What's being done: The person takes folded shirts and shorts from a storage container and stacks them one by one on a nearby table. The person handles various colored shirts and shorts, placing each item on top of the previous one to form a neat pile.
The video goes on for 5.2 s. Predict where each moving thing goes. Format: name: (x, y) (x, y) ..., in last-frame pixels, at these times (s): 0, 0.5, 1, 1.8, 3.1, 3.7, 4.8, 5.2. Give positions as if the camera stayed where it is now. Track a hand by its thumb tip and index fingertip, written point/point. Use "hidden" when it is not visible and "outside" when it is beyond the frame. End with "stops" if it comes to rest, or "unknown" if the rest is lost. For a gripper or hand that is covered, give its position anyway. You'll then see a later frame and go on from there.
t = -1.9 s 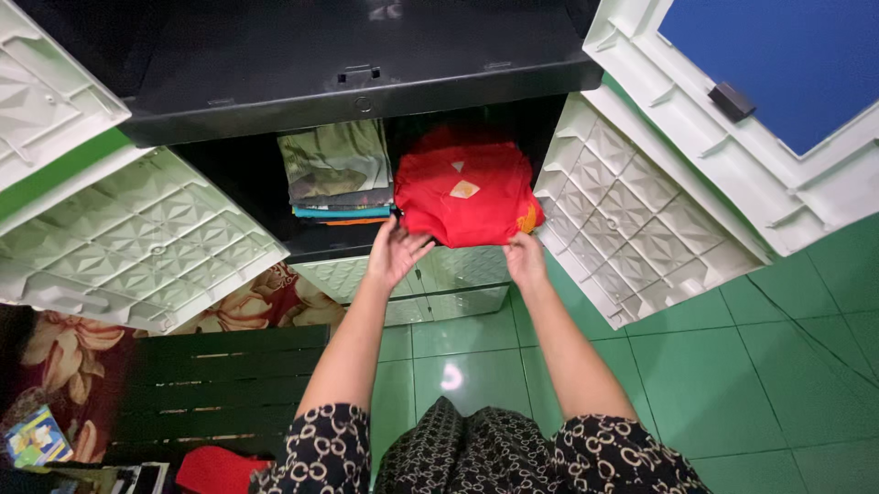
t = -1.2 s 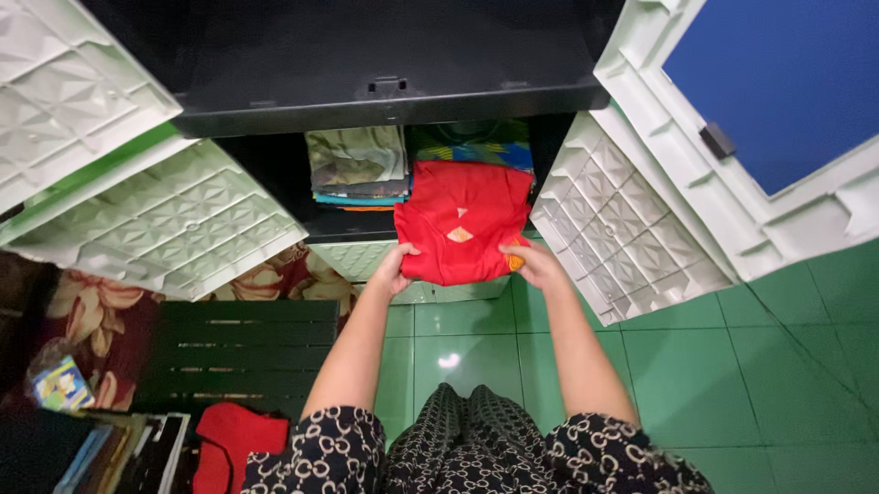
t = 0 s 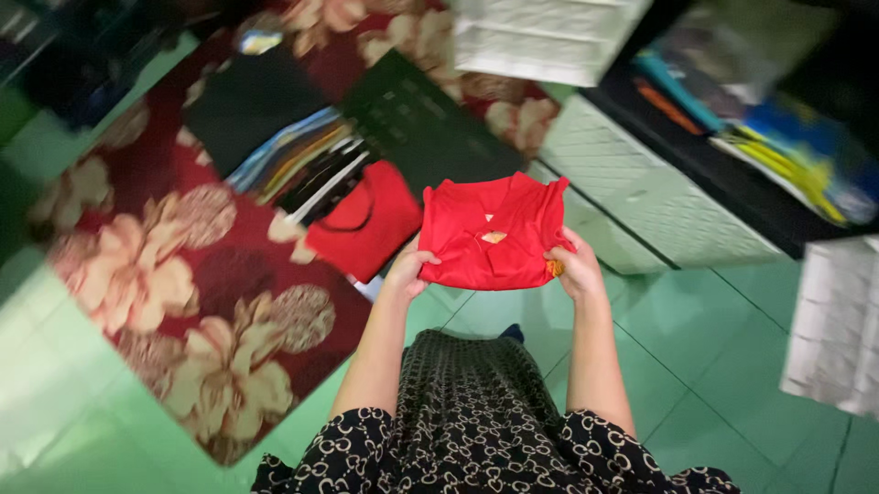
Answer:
folded red shirt with diamond patch: (492, 233) (395, 262) (357, 225) (369, 232) (376, 234) (381, 232) (386, 214) (386, 214)
left hand: (437, 262)/(443, 224) (352, 296)/(345, 269) (328, 265)/(318, 251) (338, 260)/(324, 256) (360, 287)/(354, 289) (359, 287)/(356, 292) (383, 285)/(352, 266) (368, 290)/(335, 265)
right hand: (550, 252)/(547, 225) (432, 252)/(432, 226) (389, 212)/(387, 189) (391, 206)/(397, 189) (411, 224)/(421, 213) (430, 213)/(434, 213) (389, 268)/(401, 240) (364, 271)/(375, 235)

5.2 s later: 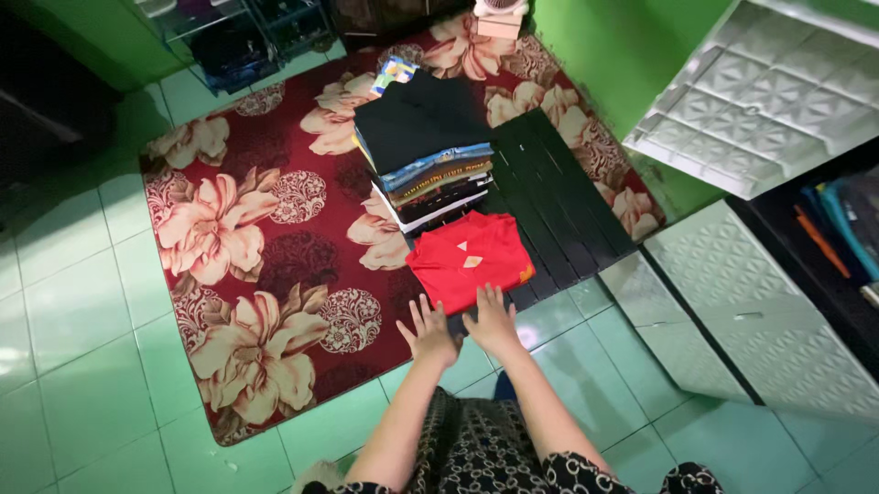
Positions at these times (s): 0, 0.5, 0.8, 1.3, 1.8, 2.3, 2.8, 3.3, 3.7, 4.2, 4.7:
left hand: (461, 338)/(436, 301) (484, 324)/(459, 277) (525, 330)/(504, 282) (597, 358)/(595, 305) (688, 405)/(698, 353) (805, 427)/(825, 381) outside outside (876, 348)/outside outside (863, 330)/(865, 311)
right hand: (463, 318)/(483, 286) (498, 311)/(523, 273) (542, 329)/(575, 295) (629, 367)/(670, 347) (716, 417)/(760, 410) (840, 432)/outside outside outside outside outside outside

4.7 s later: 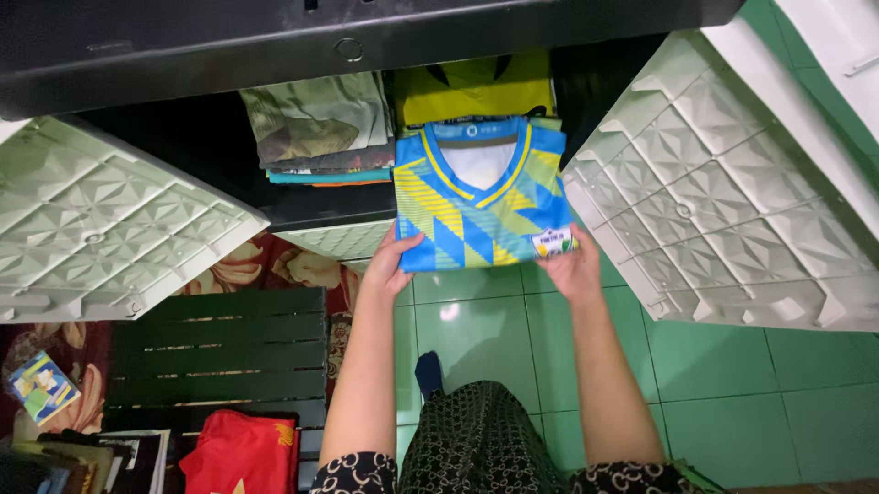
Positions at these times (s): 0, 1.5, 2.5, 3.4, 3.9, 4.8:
folded blue and yellow patterned jersey: (482, 195) outside outside outside outside outside
left hand: (422, 237)/(420, 211) outside outside outside outside outside
right hand: (576, 223)/(551, 215) outside (271, 478)/(257, 452) outside outside outside

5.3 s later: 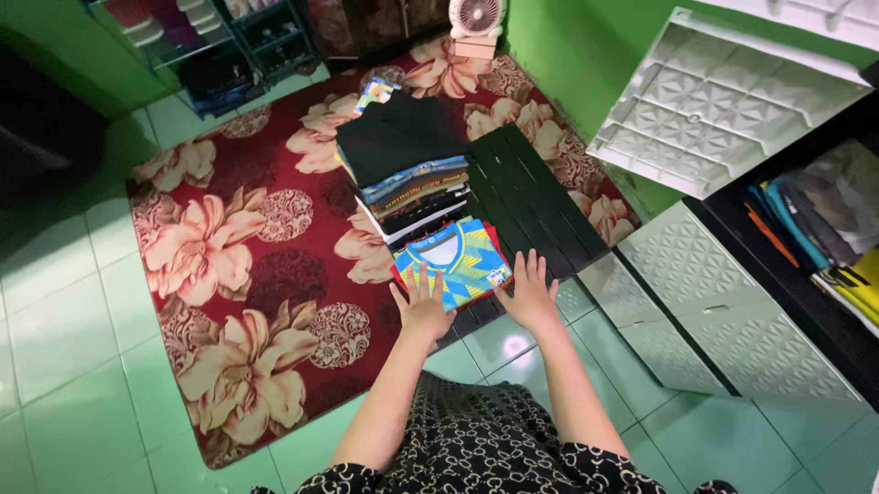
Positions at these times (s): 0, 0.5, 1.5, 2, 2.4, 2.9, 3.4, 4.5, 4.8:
folded yellow shirt with black collar and markings: (860, 281) (860, 281) (860, 281) (860, 281) (860, 281) outside (878, 284) (801, 333) (743, 358)
left hand: (454, 312)/(437, 271) (476, 315)/(467, 267) (638, 387)/(662, 341) (742, 378)/(779, 347) (766, 334)/(804, 301) (763, 328)/(812, 294) (790, 328)/(794, 287) (773, 301)/(770, 299) (713, 321)/(711, 321)
right hand: (496, 290)/(523, 252) (523, 302)/(557, 265) (688, 405)/(744, 402) (796, 385)/(837, 382) (828, 332)/(868, 330) outside/(869, 297) (859, 291)/(863, 291) (825, 381)/(815, 369) (788, 402)/(794, 383)

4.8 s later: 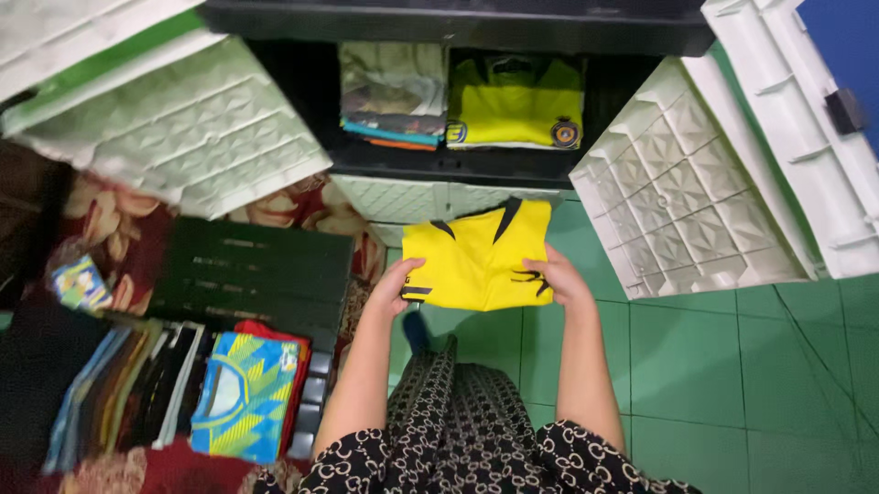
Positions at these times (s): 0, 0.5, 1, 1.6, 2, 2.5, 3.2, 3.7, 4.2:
folded yellow shirt with black collar and markings: (477, 258) (428, 329) (324, 413) (284, 452) (221, 430) (262, 412) (251, 412) (233, 428) (245, 412)
left hand: (422, 261)/(428, 257) (355, 366)/(363, 342) outside/(247, 466) outside outside/(185, 492) (255, 477)/(251, 486) (272, 471)/(257, 483) (260, 485)/outside (272, 469)/(246, 459)
right hand: (524, 264)/(522, 240) (470, 345)/(469, 306) (345, 428)/(331, 387) (284, 434)/(272, 411) (221, 403)/(205, 393) (285, 385)/(276, 362) (284, 382)/(264, 357) (266, 402)/(245, 384) (272, 455)/(251, 431)

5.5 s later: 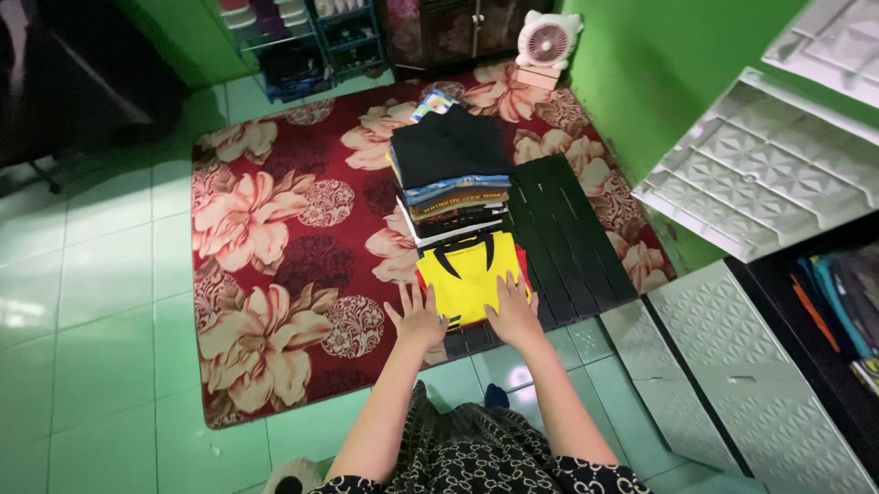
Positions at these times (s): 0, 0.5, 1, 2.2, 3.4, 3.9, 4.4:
left hand: (447, 320)/(427, 285) (472, 342)/(461, 300) (528, 369)/(537, 325) (764, 484)/(802, 447) (857, 433)/outside (863, 452)/outside outside/(876, 430)
right hand: (487, 308)/(501, 278) (514, 339)/(540, 307) (578, 387)/(615, 369) outside outside outside outside

